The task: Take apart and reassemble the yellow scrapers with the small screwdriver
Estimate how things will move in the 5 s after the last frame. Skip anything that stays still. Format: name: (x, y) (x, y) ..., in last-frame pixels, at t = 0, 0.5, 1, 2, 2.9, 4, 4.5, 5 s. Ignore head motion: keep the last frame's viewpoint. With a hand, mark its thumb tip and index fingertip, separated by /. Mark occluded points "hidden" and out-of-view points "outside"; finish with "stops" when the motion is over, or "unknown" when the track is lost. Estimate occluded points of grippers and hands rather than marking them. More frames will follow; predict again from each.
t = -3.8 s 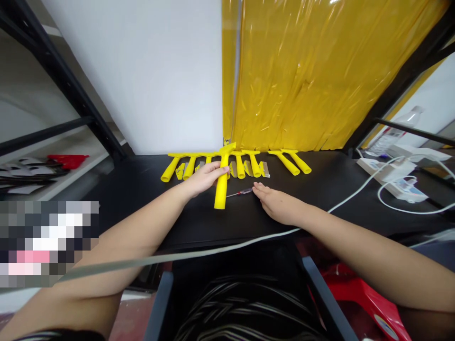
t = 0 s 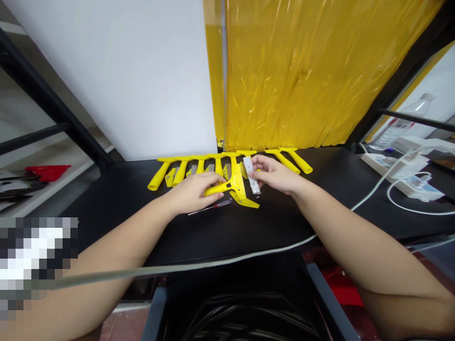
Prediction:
yellow scraper cover plate: (245, 202) (245, 202) (245, 202) (245, 202) (245, 202) (246, 193) (252, 179) (240, 184)
metal scraper blade: (252, 175) (258, 177) (247, 174) (243, 180) (240, 185) (229, 178) (231, 180) (235, 179)
left hand: (223, 195)/(225, 185) (223, 195)/(225, 187) (223, 195)/(225, 185) (223, 194)/(225, 185) (223, 196)/(238, 183) (214, 190)/(226, 176) (216, 192)/(229, 177) (219, 196)/(232, 182)
right hand: (247, 177)/(248, 169) (249, 173)/(254, 164) (247, 177)/(257, 172) (241, 183)/(241, 181) (237, 190)/(241, 186) (255, 196)/(246, 195) (252, 179)/(249, 170) (237, 189)/(241, 173)

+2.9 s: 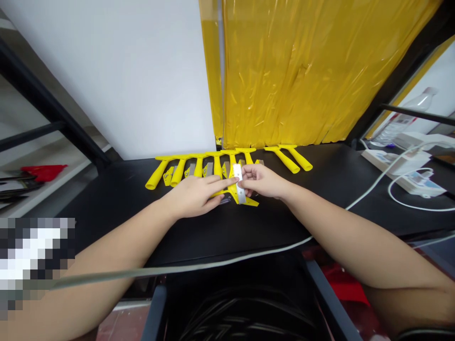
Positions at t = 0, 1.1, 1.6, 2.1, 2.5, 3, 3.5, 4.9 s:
yellow scraper handle: (222, 189) (212, 183) (213, 185) (219, 189) stops
yellow scraper cover plate: (248, 201) (245, 191) (251, 176) (238, 182) (236, 184) (234, 185) stops
metal scraper blade: (239, 183) (228, 176) (230, 178) (233, 177) (234, 178) (237, 182) (240, 184) (238, 186)
left hand: (222, 195)/(236, 181) (212, 188)/(224, 174) (214, 190)/(227, 175) (218, 195)/(231, 181) (217, 194)/(230, 180) (216, 194)/(229, 182) (218, 194)/(231, 184) (217, 196)/(225, 192)
right hand: (236, 188)/(240, 184) (254, 194)/(245, 193) (251, 177)/(247, 167) (235, 187)/(240, 171) (234, 187)/(240, 168) (232, 187)/(238, 169) (231, 184)/(234, 171) (247, 189)/(248, 189)

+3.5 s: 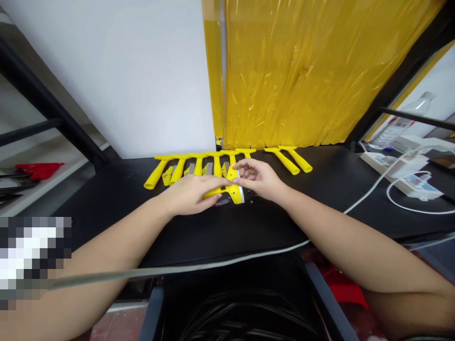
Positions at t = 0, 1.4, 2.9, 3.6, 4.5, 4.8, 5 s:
yellow scraper handle: (218, 190) (220, 190) (206, 178) (215, 182) (219, 182) stops
yellow scraper cover plate: (234, 186) (232, 187) (218, 174) (229, 176) stops
metal scraper blade: (240, 185) (238, 187) (225, 173) (234, 175) (239, 178) stops
left hand: (218, 195)/(231, 185) (217, 196)/(225, 193) (204, 185)/(211, 177) (216, 188)/(222, 180) (220, 190)/(228, 184) (217, 191)/(232, 186) (217, 191)/(230, 189)
right hand: (231, 184)/(234, 171) (247, 190)/(248, 190) (230, 199)/(227, 200) (231, 189)/(233, 185) (234, 190)/(236, 173) (233, 190)/(236, 173) (233, 181)/(235, 174)

